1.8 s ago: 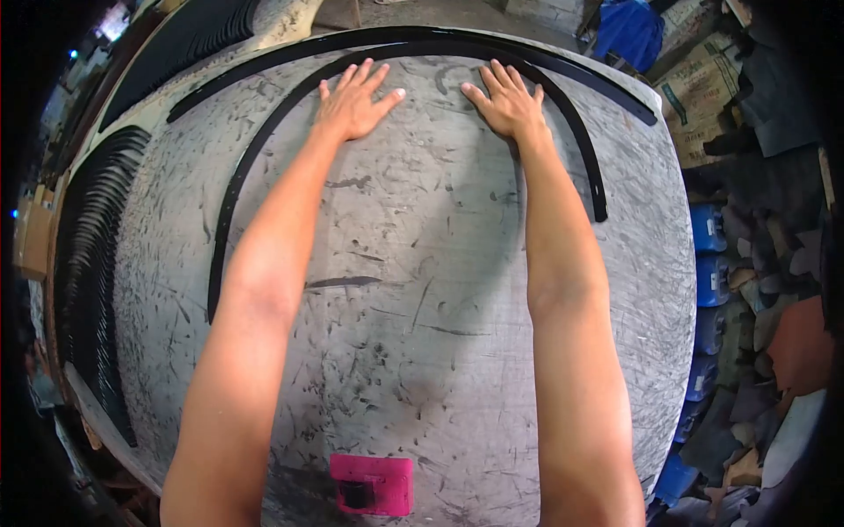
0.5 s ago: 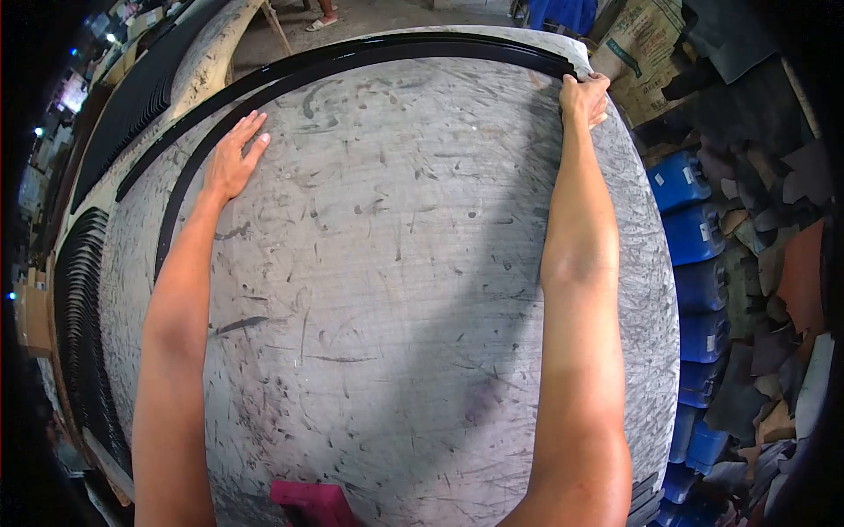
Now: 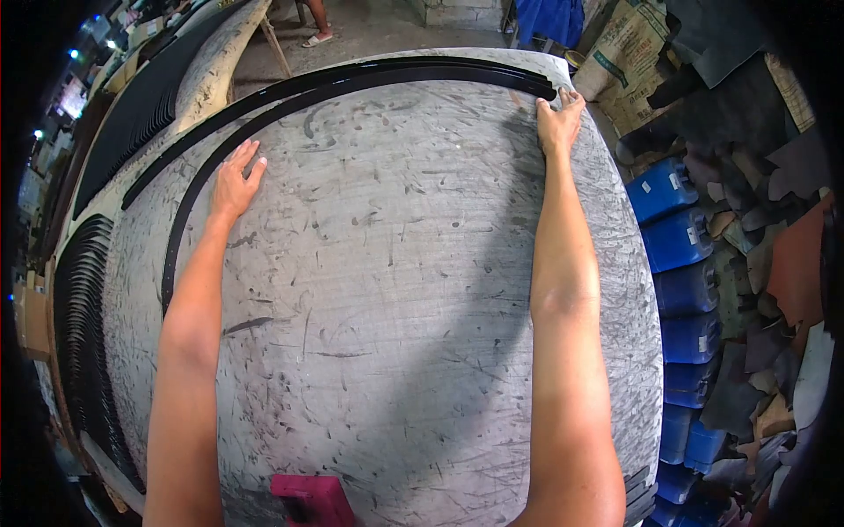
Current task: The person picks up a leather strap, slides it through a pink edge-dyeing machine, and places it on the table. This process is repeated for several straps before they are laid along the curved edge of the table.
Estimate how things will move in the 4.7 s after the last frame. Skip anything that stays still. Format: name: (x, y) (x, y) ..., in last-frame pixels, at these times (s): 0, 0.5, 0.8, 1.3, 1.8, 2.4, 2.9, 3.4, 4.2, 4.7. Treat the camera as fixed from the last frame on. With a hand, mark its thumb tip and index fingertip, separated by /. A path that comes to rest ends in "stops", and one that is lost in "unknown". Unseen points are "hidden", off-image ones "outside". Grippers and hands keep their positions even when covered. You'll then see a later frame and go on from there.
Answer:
black leather strap: (323, 94) (259, 119) (249, 126) (230, 122) (224, 119) (269, 103) stops
left hand: (263, 160)/(256, 142) (221, 233)/(200, 218) (213, 198)/(197, 185) (206, 170)/(196, 153) unknown
right hand: (541, 99)/(573, 92) (400, 119)/(406, 98) (272, 142)/(279, 119) (250, 137)/(263, 113) (251, 137)/(268, 110) (261, 171)/(281, 136) (382, 431)/(405, 387) outside outside outside

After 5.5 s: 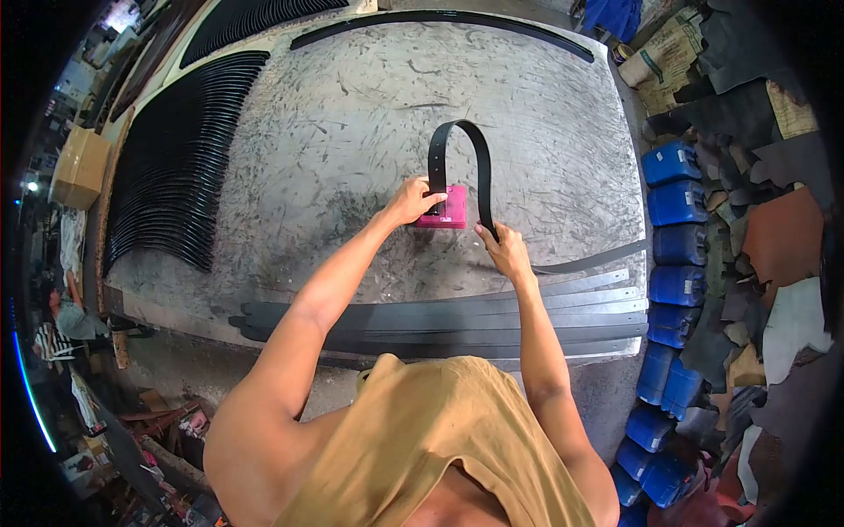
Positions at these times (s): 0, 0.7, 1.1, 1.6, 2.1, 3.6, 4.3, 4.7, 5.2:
black leather strap: (484, 178) (488, 184) (457, 174) (507, 138) (612, 235) (461, 208) (527, 219) stops
left hand: (443, 197)/(440, 193) (440, 198)/(436, 195) (435, 179)/(442, 184) (383, 230)/(390, 238) (425, 259)/(418, 246) (432, 200)/(432, 175) (453, 200)/(458, 193) (443, 199)/(443, 193) (422, 206)/(421, 201)
right hand: (478, 227)/(492, 237) (482, 230)/(494, 240) (473, 229)/(489, 239) (535, 207)/(536, 201) (705, 231)/(703, 203) (474, 214)/(463, 201) (486, 210)/(469, 193) (473, 210)/(458, 190) (458, 216)/(443, 195)

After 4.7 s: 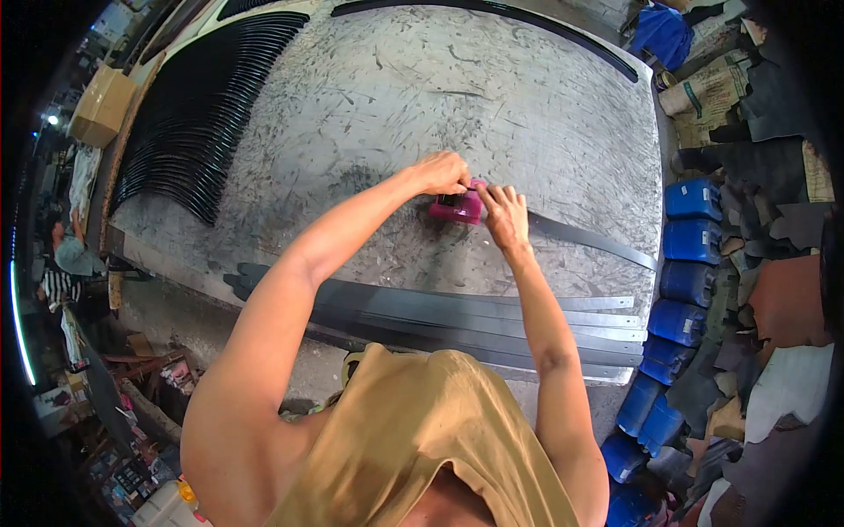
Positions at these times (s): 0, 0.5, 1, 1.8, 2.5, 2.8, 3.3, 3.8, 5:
black leather strap: (541, 223) (545, 222) (532, 215) (386, 184) (213, 199) (434, 165) (696, 216) (662, 208) (458, 190)
left hand: (461, 191)/(462, 185) (438, 195)/(438, 189) (434, 197)/(440, 186) (228, 188)/(228, 183) (89, 244)/(83, 239) (221, 211)/(214, 210) (527, 186)/(527, 179) (513, 184)/(511, 176) (284, 188)/(283, 184)
right hand: (490, 208)/(478, 184) (473, 211)/(461, 187) (469, 210)/(454, 185) (478, 213)/(458, 185) (396, 193)/(375, 174) (726, 224)/(716, 189) unknown

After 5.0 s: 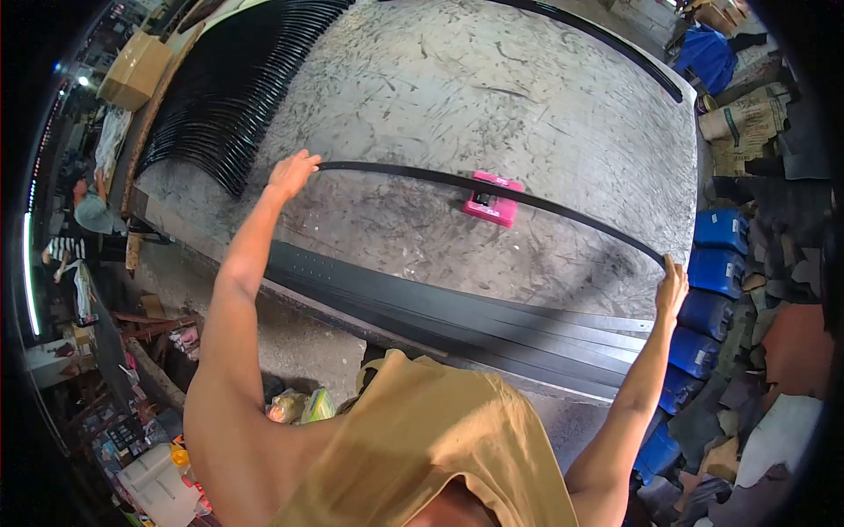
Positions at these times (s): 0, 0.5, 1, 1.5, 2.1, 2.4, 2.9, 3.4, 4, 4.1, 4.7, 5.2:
black leather strap: (494, 190) (339, 160) (253, 167) (519, 61) (529, 73) (535, 69) (533, 18) (556, 19) (588, 33) (586, 33) (585, 33) (556, 22)
left hand: (316, 168)/(315, 163) (205, 173)/(205, 168) (119, 196)/(120, 188) (388, 92)/(388, 94) (375, 102)/(371, 107) (490, 104)/(485, 86) (535, 42)/(529, 25) stops
right hand: (669, 278)/(667, 255) (548, 217)/(537, 196) (426, 197)/(410, 176) (620, 174)/(627, 167) (642, 185)/(645, 181) (574, 133)/(588, 118) (569, 51)/(582, 44) (609, 62)/(622, 60) (671, 100)/(686, 105) (671, 99)/(688, 106) (676, 100)/(697, 109) (586, 60)/(596, 53)

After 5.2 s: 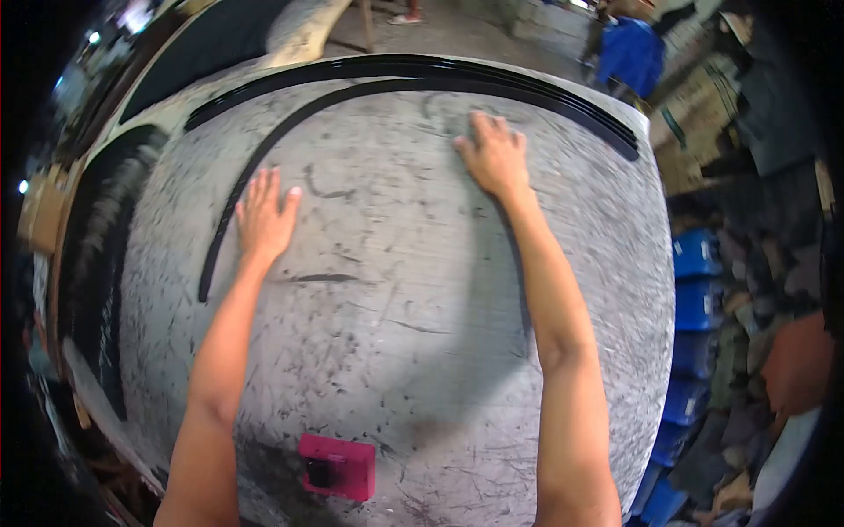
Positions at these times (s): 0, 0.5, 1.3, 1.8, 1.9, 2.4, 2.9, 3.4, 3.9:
black leather strap: (402, 84) (363, 79) (356, 72) (411, 76) stops
left hand: (297, 190)/(273, 167) (294, 133)/(283, 113) (226, 137)/(217, 122) (223, 141)/(213, 126) (221, 145)/(210, 130) (206, 181)/(194, 165) (196, 219)/(182, 203) (204, 385)/(193, 359) outside
right hand: (467, 141)/(485, 117) (362, 108)/(378, 90) (362, 106)/(385, 84) (434, 102)/(466, 87) (434, 102)/(467, 87) (535, 124)/(570, 120) (591, 154)/(616, 150) (562, 323)/(599, 301) (440, 503)/(455, 478)

